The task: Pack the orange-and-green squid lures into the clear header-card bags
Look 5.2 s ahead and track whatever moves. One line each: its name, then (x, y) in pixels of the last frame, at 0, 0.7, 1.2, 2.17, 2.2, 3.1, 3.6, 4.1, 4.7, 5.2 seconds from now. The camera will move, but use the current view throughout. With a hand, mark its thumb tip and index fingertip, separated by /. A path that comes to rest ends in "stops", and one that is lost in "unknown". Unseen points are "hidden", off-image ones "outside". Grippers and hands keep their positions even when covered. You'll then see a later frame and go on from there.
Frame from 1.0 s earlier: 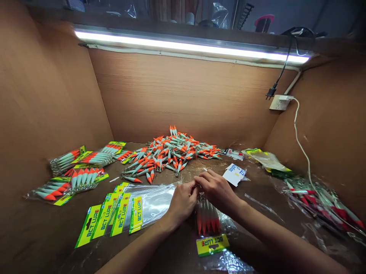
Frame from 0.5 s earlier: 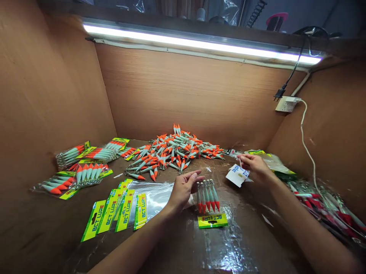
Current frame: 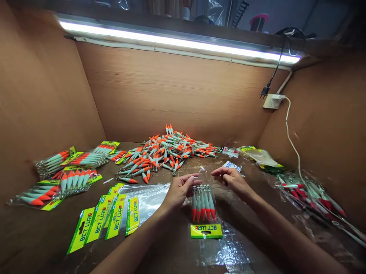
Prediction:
filled bag of squid lures with yellow header: (204, 209) (205, 214) (204, 213) (201, 226) (201, 226) (206, 230) (199, 230) (200, 231) (200, 240) (202, 233)
left hand: (198, 176)/(200, 175) (200, 177)/(202, 177) (201, 186)/(200, 191) (200, 212)/(202, 197) (199, 212)/(201, 198) (197, 228)/(190, 188) (192, 201)/(187, 209) (193, 202)/(189, 213) (194, 218)/(193, 217) (197, 211)/(198, 203)
right hand: (222, 178)/(214, 176) (210, 188)/(206, 186) (211, 188)/(208, 188) (211, 202)/(204, 203) (212, 203)/(204, 205) (218, 213)/(205, 207) (207, 219)/(200, 211) (204, 217)/(196, 208) (197, 219)/(195, 214) (200, 212)/(197, 207)

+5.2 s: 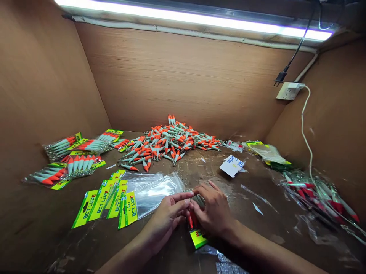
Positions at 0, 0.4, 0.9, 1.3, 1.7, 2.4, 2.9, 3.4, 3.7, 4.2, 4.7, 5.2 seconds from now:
filled bag of squid lures with yellow header: (194, 223) (197, 214) (197, 204) (200, 200) (202, 192) (202, 195) (199, 188) (201, 189) (200, 189) (199, 194) (145, 145) (68, 145)
white card sleeve with blue lettering: (232, 166) (232, 166) (232, 166) (232, 166) (232, 166) (232, 166) (232, 166) (232, 166) (232, 166) (232, 166) (232, 166) (230, 158)
left hand: (191, 202)/(193, 194) (196, 199)/(191, 192) (200, 192)/(195, 186) (200, 193)/(191, 183) (210, 190)/(209, 179) (210, 187)/(208, 186) (198, 174)/(202, 178) (197, 169)/(198, 166) (195, 168)/(199, 168) (206, 182)/(201, 168) (135, 143)/(139, 139) (179, 175)/(172, 151)
right hand: (195, 202)/(192, 198) (198, 191)/(198, 193) (199, 191)/(196, 187) (205, 184)/(203, 186) (208, 179)/(205, 180) (206, 183)/(206, 188) (209, 189)/(202, 179) (211, 174)/(208, 179) (211, 175)/(207, 181) (207, 181)/(205, 169) (218, 171)/(220, 158) (232, 159)/(227, 157)

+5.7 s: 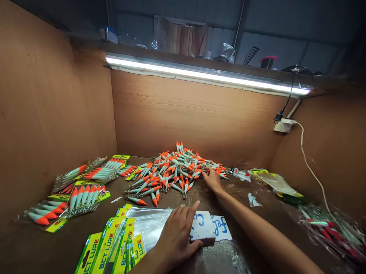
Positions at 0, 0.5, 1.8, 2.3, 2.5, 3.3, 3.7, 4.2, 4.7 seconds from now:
white card sleeve with blue lettering: (209, 227) (208, 220) (203, 216) (205, 216) (206, 216) (198, 203) (202, 207) (202, 208) (200, 203)
orange-and-green squid lure: (206, 170) (215, 166) (211, 225) (213, 228) (214, 230) (209, 216) (208, 217) (209, 220) (209, 215)
orange-and-green squid lure: hidden hidden (183, 150) (186, 146) (210, 148) (208, 186) (207, 212) (208, 214) (208, 209)
left hand: (202, 242)/(201, 202) (196, 240)/(199, 201) (196, 232)/(195, 201) (192, 223)/(200, 205) (194, 239)/(195, 200) (189, 223)/(190, 190) (188, 228)/(189, 192) (189, 231)/(190, 193) (190, 223)/(187, 188)
right hand: (204, 173)/(204, 170) (215, 166)/(213, 170) (185, 153)/(183, 155) (188, 149)/(191, 148) (211, 146)/(210, 147) (205, 212)/(206, 216) (201, 162)/(197, 163) (201, 161)/(200, 163) (213, 203)/(213, 204)

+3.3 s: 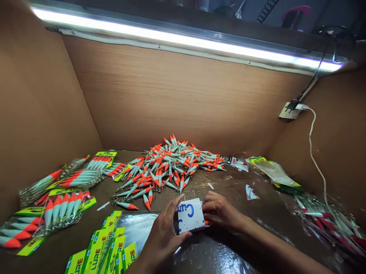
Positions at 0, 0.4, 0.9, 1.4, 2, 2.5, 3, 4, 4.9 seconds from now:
white card sleeve with blue lettering: (193, 215) (198, 216) (199, 219) (196, 213) (198, 217) (197, 214) (200, 217) (200, 222) (202, 223)
orange-and-green squid lure: (206, 224) (205, 224) (206, 228) (206, 222) (206, 226) (206, 224) (212, 226) (208, 233) (209, 235)
orange-and-green squid lure: (205, 189) (204, 218) (205, 221) (205, 215) (205, 220) (204, 218) (210, 219) (207, 225) (208, 227)
orange-and-green squid lure: hidden hidden hidden (207, 206) (204, 214) (203, 212) (209, 212) (206, 218) (207, 220)
orange-and-green squid lure: hidden hidden hidden hidden (186, 154) (207, 144) (205, 204) (205, 212) (205, 214)
left hand: (184, 231)/(184, 197) (183, 236)/(183, 198) (185, 239)/(184, 199) (185, 231)/(181, 194) (185, 237)/(183, 197) (185, 232)/(181, 194) (189, 235)/(183, 195) (187, 244)/(184, 198) (186, 247)/(184, 199)
right hand: (202, 218)/(202, 221) (196, 159)/(192, 160) (197, 159)/(196, 160) (210, 207)/(210, 207) (191, 160)/(186, 159) (208, 144)/(206, 140) (206, 206)/(205, 205) (199, 149)/(196, 149) (186, 149)/(186, 150)

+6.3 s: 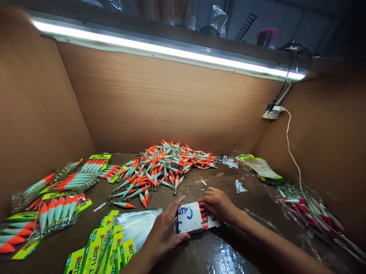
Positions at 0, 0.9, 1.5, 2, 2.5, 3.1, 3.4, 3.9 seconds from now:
white card sleeve with blue lettering: (196, 217) (212, 213) (217, 209) (211, 226) (207, 236) (207, 236) (208, 237) (201, 238)
clear bag with yellow header card: (139, 237) (164, 235) (171, 234) (168, 238) (169, 249) (179, 249) (181, 249) (182, 245)
left hand: (187, 237)/(186, 198) (162, 209)/(162, 213) (174, 214)/(170, 226) (178, 226)/(180, 217) (186, 227)/(197, 212) (195, 228)/(198, 231) (202, 229)/(204, 211) (188, 260)/(192, 220)
right hand: (203, 202)/(199, 201) (218, 231)/(216, 214) (236, 222)/(223, 200) (234, 236)/(215, 218) (230, 246)/(210, 224) (227, 248)/(208, 223) (224, 254)/(206, 215) (224, 254)/(205, 238)

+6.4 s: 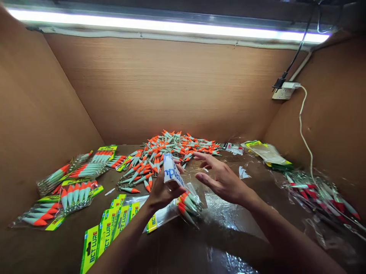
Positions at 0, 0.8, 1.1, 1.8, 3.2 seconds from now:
white card sleeve with blue lettering: (172, 172) (200, 185) (204, 184) stops
clear bag with yellow header card: (186, 204) (193, 201) (197, 205) (188, 206) (177, 195)
left hand: (184, 186)/(180, 172) (197, 222)/(193, 176) (201, 199)/(200, 192) (192, 194)/(191, 198) (183, 187)/(181, 185)
right hand: (198, 174)/(194, 154) (204, 175)/(209, 183) (194, 164)/(196, 170) (193, 173)/(194, 179) (183, 192)/(181, 189)

